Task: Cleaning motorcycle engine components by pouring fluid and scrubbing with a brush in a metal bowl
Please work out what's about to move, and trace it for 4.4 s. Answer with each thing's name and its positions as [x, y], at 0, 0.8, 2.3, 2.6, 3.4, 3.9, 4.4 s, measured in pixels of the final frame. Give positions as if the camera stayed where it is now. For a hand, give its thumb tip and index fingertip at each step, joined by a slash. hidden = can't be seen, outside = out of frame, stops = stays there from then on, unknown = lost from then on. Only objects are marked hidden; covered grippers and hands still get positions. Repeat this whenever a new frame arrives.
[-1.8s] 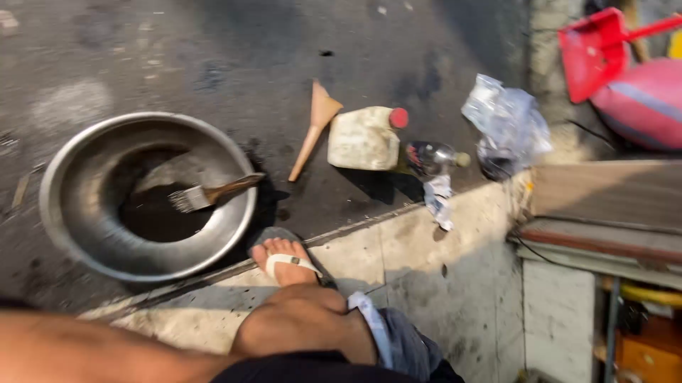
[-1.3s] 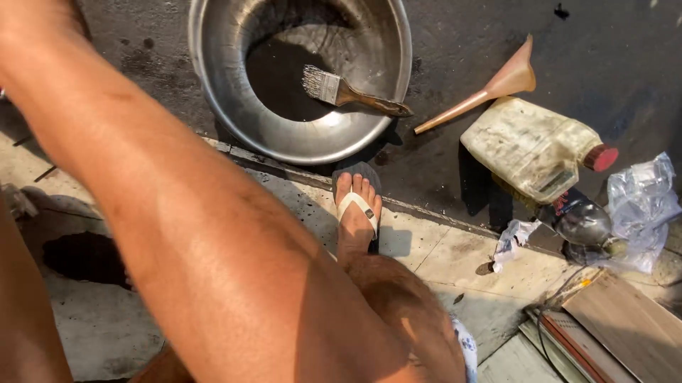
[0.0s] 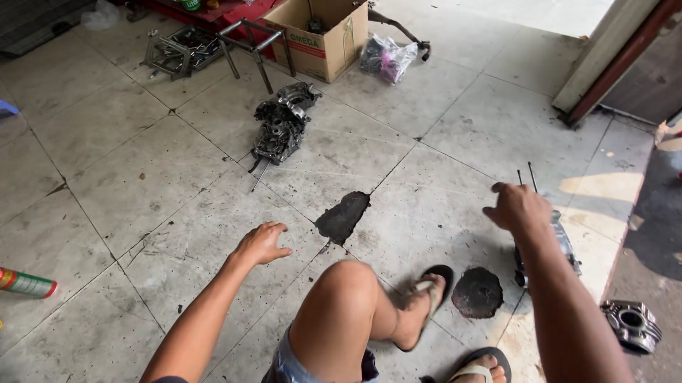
metal engine crankcase half with long studs: [556, 247] [556, 247] [556, 247] [556, 247] [556, 247] [651, 251] [662, 257]
left hand: [287, 252]/[283, 232] [321, 237]/[320, 212] [323, 245]/[325, 226] [371, 199]/[378, 181] [496, 211]/[541, 211] [501, 214]/[494, 214] [498, 225]/[492, 226]
right hand: [489, 212]/[493, 194] [443, 228]/[445, 209] [577, 286]/[585, 274] [680, 330]/outside [563, 329]/[587, 319] [628, 315]/[644, 288] [654, 277]/[646, 268]

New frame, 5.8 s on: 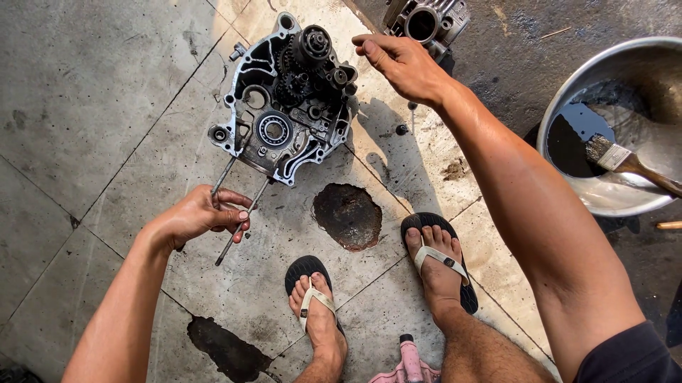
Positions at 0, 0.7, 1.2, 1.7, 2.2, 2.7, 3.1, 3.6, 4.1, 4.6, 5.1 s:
metal engine crankcase half with long studs: [288, 101] [305, 101] [312, 106] [316, 112] [320, 114] [338, 129] [337, 151] [339, 155] [353, 157] [345, 159] [370, 205]
left hand: [244, 220]/[254, 207] [260, 224]/[264, 215] [270, 226]/[273, 217] [266, 228]/[268, 219] [265, 223]/[268, 216] [292, 248]/[300, 228] [306, 263]/[297, 233] [309, 262]/[301, 232] [315, 261]/[303, 226] [315, 258]/[303, 226] [261, 276]/[259, 235]
right hand: [365, 46]/[355, 40] [356, 66]/[341, 34] [367, 78]/[370, 39] [371, 96]/[377, 64] [384, 109]/[395, 79] [402, 133]/[415, 105] [392, 136]/[397, 115] [439, 167]/[448, 151] [438, 166]/[444, 155] [416, 103]/[414, 122] [443, 199]/[425, 198]

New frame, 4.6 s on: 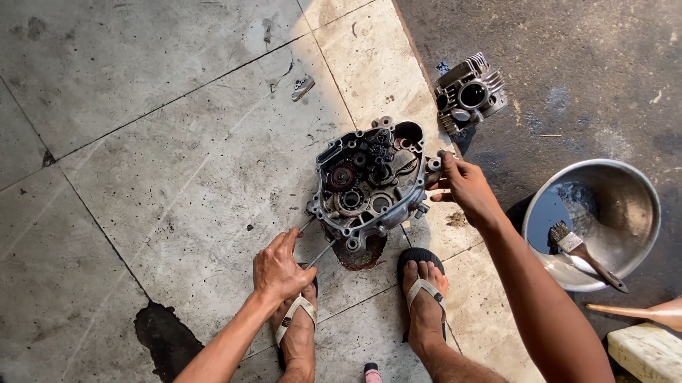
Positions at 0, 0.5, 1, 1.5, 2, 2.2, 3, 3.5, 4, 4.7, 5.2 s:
metal engine crankcase half with long studs: [371, 181] [376, 225] [510, 260] [563, 213] [546, 194] [558, 192] [549, 188] [548, 188] [554, 189] stops
wooden-handled paintbrush: [585, 254] [585, 254] [585, 254] [546, 254] [544, 246] [578, 252] [608, 233] [601, 229] [548, 247] [604, 236] [554, 248]
left hand: [309, 269]/[301, 234] [262, 277]/[272, 234] [489, 212]/[514, 206] [567, 167]/[568, 178] [555, 142]/[578, 132] [564, 141]/[593, 127] [561, 130]/[584, 126] [557, 133]/[576, 125] [572, 129]/[580, 124] [579, 131]/[584, 132] [576, 132]/[581, 130]
right hand: [443, 151]/[431, 165] [447, 237]/[422, 232] [472, 283]/[465, 253] [495, 245]/[502, 238] [496, 231]/[495, 223] [527, 234]/[527, 226] [543, 219]/[552, 210] [540, 216]/[549, 209] [498, 233]/[496, 226] [549, 220]/[557, 214] [497, 234]/[496, 230]

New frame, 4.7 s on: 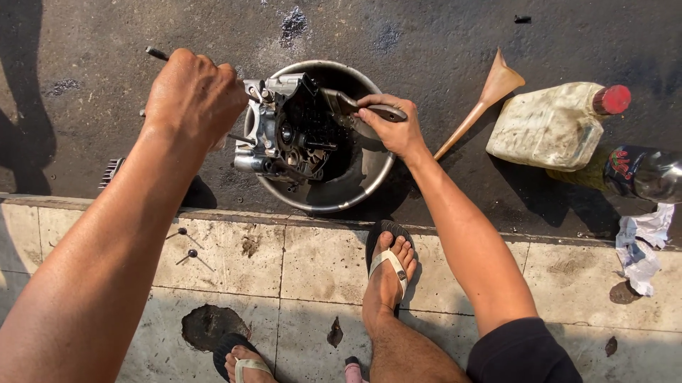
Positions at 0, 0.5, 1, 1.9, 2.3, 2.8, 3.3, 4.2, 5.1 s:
wooden-handled paintbrush: [362, 106] [354, 160] [347, 124] [330, 129] [340, 112] [373, 147] [359, 165] [340, 178] [359, 173]
left hand: [205, 101]/[190, 113] [206, 104]/[189, 114] [193, 122]/[191, 107] [189, 112]/[195, 105] [185, 127]/[185, 111] [187, 131]/[191, 111] [197, 147]/[203, 136] [194, 148]/[202, 128] [185, 142]/[194, 126]
right hand: [359, 116]/[358, 102] [350, 171]/[350, 167] [348, 130]/[347, 121] [342, 127]/[343, 127] [348, 108]/[343, 109] [375, 145]/[373, 143] [353, 166]/[350, 163] [327, 188]/[323, 184] [352, 182]/[351, 180]

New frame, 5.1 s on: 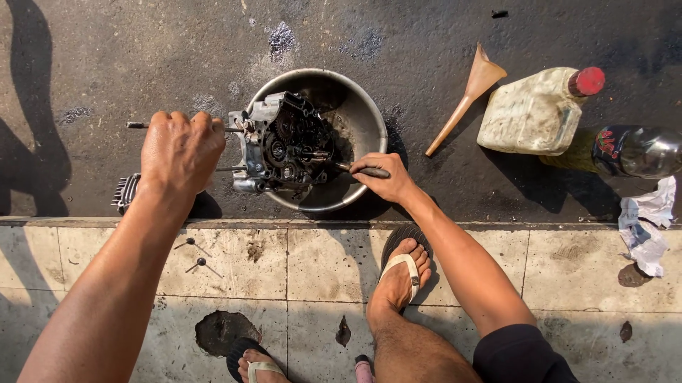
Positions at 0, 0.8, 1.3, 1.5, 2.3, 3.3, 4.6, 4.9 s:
wooden-handled paintbrush: [354, 168] [347, 172] [347, 170] [343, 173] [335, 123] [355, 152] [344, 140] [359, 125]
left hand: [190, 152]/[196, 137] [190, 152]/[197, 143] [175, 156]/[181, 138] [180, 152]/[183, 135] [191, 154]/[197, 144] [198, 164]/[205, 148] [193, 167]/[202, 151] [195, 169]/[202, 152]
right hand: [350, 178]/[348, 176] [353, 179]/[349, 173] [345, 167]/[348, 163] [340, 172]/[342, 167] [329, 133]/[328, 125] [352, 161]/[349, 150] [340, 137]/[346, 132] [360, 124]/[364, 120]

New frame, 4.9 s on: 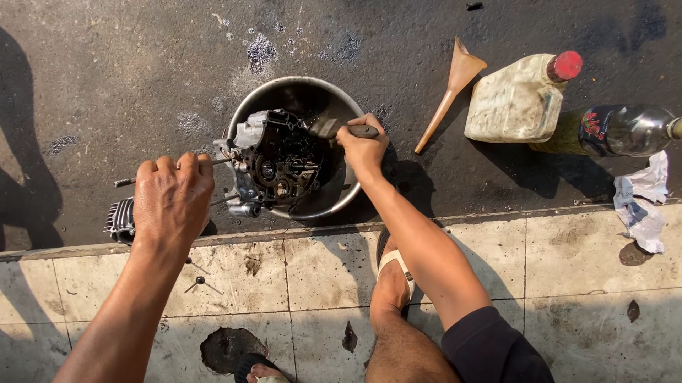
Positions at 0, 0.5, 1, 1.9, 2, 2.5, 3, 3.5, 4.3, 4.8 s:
metal engine crankcase half with long studs: [272, 163] [272, 159] [266, 159] [268, 160] [268, 159] [273, 159] [272, 159] [272, 159] [258, 157] [265, 155]
wooden-handled paintbrush: [342, 130] [333, 172] [341, 146] [314, 147] [314, 148] [338, 128] [334, 123] [341, 131] [324, 200] [318, 202]
left hand: [183, 187]/[189, 169] [184, 176]/[183, 163] [175, 181]/[178, 165] [185, 181]/[182, 165] [185, 179]/[181, 166] [189, 182]/[193, 165] [182, 187]/[188, 170] [189, 187]/[193, 171] [196, 149]/[172, 153] [214, 151]/[193, 137]
right hand: [343, 129]/[347, 125] [333, 179]/[331, 172] [340, 151]/[344, 143] [306, 155]/[309, 145] [310, 153]/[313, 143] [337, 131]/[337, 124] [334, 124]/[335, 120] [340, 134]/[339, 127] [320, 201]/[325, 198] [326, 204]/[314, 200]

